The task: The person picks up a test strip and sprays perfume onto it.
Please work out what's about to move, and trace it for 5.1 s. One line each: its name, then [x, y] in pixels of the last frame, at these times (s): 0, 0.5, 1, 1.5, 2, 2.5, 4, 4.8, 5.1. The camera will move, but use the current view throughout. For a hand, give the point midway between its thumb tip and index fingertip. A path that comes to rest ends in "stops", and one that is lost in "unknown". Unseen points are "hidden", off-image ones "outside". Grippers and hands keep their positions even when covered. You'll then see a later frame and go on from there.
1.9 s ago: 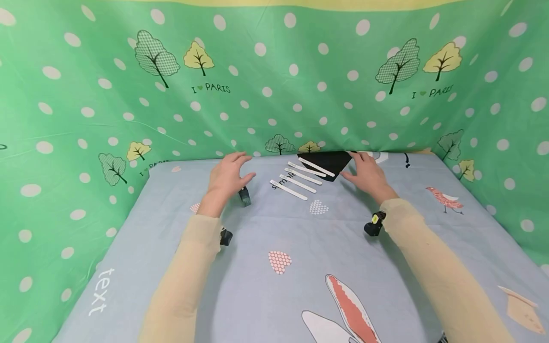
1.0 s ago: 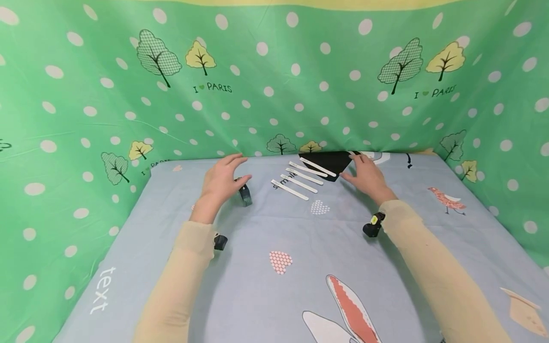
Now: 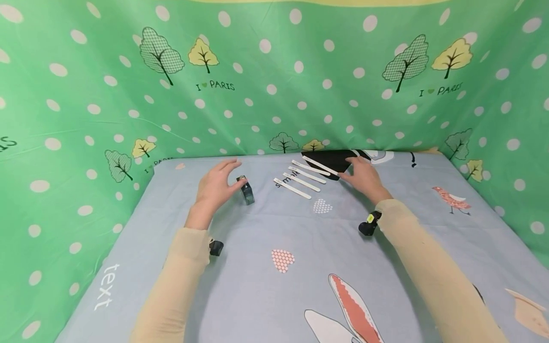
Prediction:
left hand: [238, 171] [236, 175] [237, 178] [236, 182] [241, 182] stops

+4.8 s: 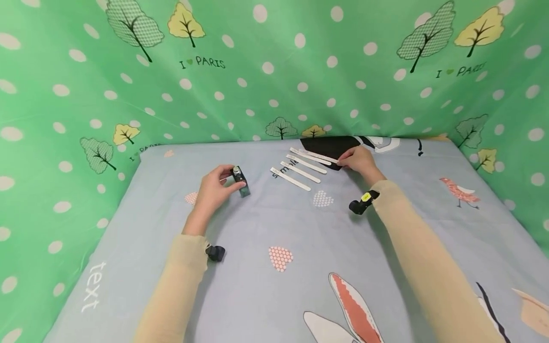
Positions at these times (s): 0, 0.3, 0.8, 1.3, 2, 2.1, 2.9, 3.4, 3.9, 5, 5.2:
dark glass perfume bottle: [242, 183] [241, 183] [242, 182] [241, 182] [241, 179] [240, 177] [239, 171] [243, 176] [247, 180] [240, 180] [236, 180]
white paper test strip: [322, 156] [321, 151] [318, 148] [308, 155] [307, 162] [307, 162] [307, 163] [307, 165] [305, 165] [290, 156] [285, 154]
right hand: [338, 162] [338, 161] [335, 160] [328, 168] [327, 172] [327, 172] [327, 176] [327, 178] [325, 178] [312, 168] [306, 166]

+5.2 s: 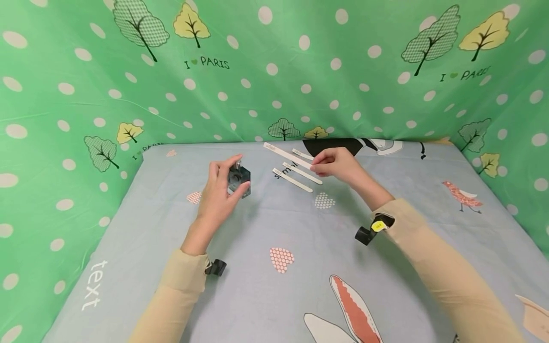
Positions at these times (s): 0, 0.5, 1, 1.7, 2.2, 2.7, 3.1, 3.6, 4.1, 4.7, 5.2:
dark glass perfume bottle: [239, 180] [233, 179] [225, 178] [220, 179] stops
white paper test strip: [288, 155] [277, 153] [284, 152] [303, 154] [319, 155] [337, 154] [351, 153] [365, 156] [372, 161] [379, 169] [383, 173]
left hand: [241, 168] [234, 168] [226, 167] [220, 168] stops
right hand: [309, 167] [300, 164] [306, 164] [323, 165] [338, 165] [355, 165] [368, 166] [379, 168] [387, 173] [394, 180] [400, 183]

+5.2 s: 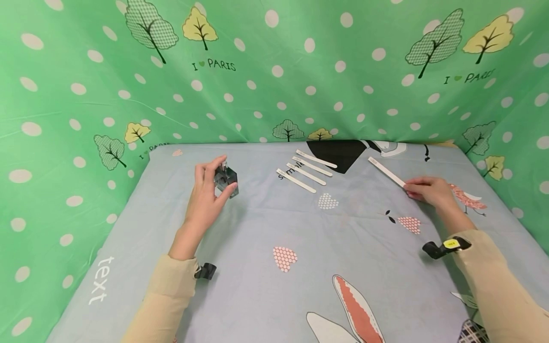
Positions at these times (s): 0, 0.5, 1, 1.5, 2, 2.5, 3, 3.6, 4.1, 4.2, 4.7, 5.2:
right hand: [403, 184] [405, 184] [408, 185] [412, 185] [412, 184] [408, 180] [399, 177] [384, 173] [368, 165] [365, 164] [353, 160] [339, 157]

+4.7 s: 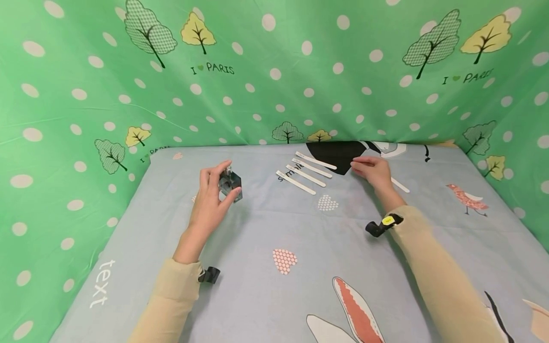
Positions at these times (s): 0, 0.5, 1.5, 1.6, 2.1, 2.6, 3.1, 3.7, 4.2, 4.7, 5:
dark glass perfume bottle: [230, 184] [230, 184] [234, 185] [234, 185] [235, 184] [237, 184] [239, 184] [241, 185] stops
left hand: [231, 175] [231, 176] [235, 176] [235, 176] [236, 176] [238, 176] [240, 176] [241, 176] stops
right hand: [352, 161] [338, 158] [334, 163] [333, 163] [333, 164] [332, 165] [331, 167] [331, 168] [332, 166] [334, 162] [334, 161]

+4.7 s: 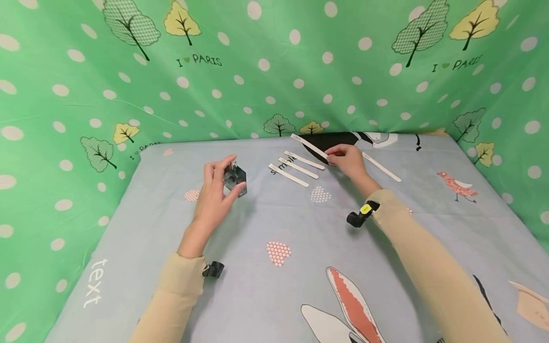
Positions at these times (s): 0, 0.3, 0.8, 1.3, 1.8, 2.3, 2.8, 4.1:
white paper test strip: [310, 146] [310, 144] [303, 143] [297, 147] [290, 151] [283, 155] [281, 155] [316, 143]
right hand: [325, 154] [326, 153] [321, 151] [315, 154] [309, 157] [303, 161] [301, 161] [334, 150]

